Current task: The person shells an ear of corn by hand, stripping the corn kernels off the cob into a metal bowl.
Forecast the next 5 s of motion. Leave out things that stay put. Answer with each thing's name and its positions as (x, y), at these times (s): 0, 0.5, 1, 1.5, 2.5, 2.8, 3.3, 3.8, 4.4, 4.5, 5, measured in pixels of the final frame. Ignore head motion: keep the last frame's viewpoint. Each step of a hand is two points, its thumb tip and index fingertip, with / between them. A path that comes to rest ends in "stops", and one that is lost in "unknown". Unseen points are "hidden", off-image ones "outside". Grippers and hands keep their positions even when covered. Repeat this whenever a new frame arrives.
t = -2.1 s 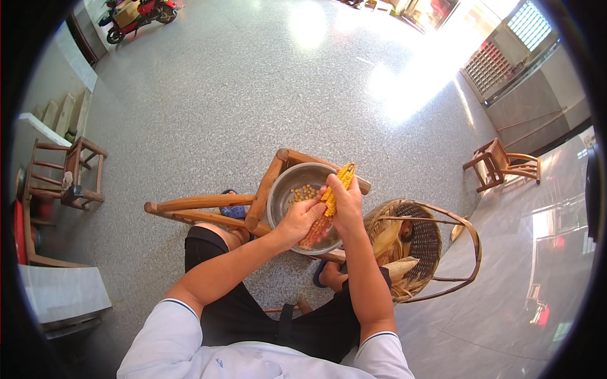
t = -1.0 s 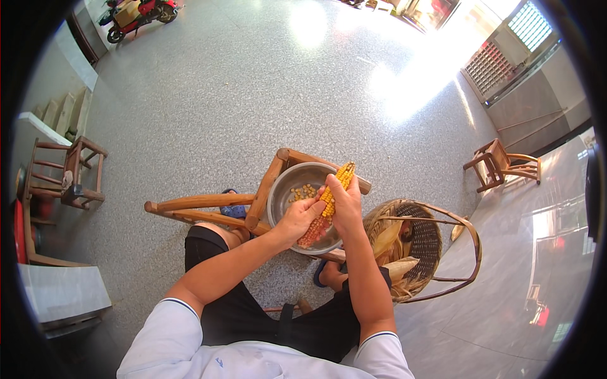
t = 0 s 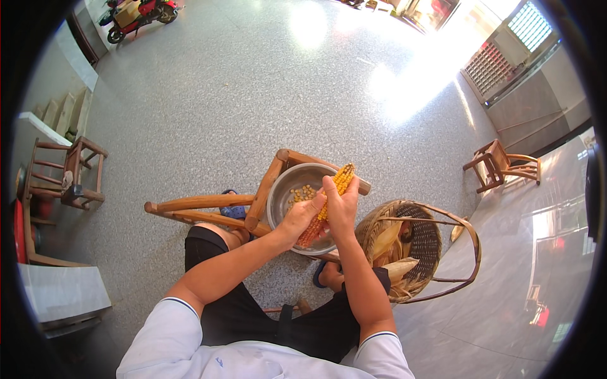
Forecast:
right hand: (327, 179)/(338, 177) (334, 177)/(337, 176) (338, 176)/(344, 175) (340, 175)/(346, 176) (335, 177)/(339, 176) (332, 178)/(336, 174) (336, 177)/(338, 174) (330, 179)/(335, 175) stops

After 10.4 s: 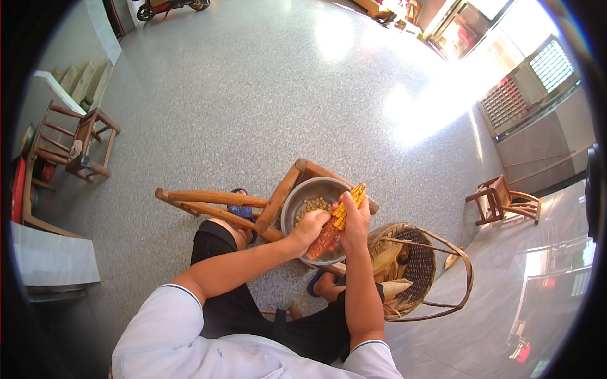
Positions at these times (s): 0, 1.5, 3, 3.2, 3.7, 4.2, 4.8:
left hand: (328, 211)/(336, 222) (334, 220)/(336, 231) (338, 218)/(340, 226) (336, 218)/(339, 228) (328, 213)/(337, 217) (336, 222)/(340, 230) (332, 222)/(340, 228)

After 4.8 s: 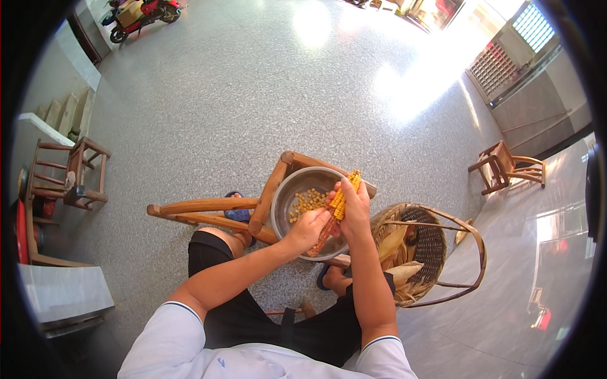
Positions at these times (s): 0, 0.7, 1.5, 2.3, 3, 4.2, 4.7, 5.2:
left hand: (328, 212)/(337, 218) (319, 209)/(327, 205) (324, 207)/(334, 215) (328, 211)/(335, 221) (330, 210)/(334, 222) (329, 210)/(335, 219) (331, 208)/(334, 211) (331, 213)/(334, 222)

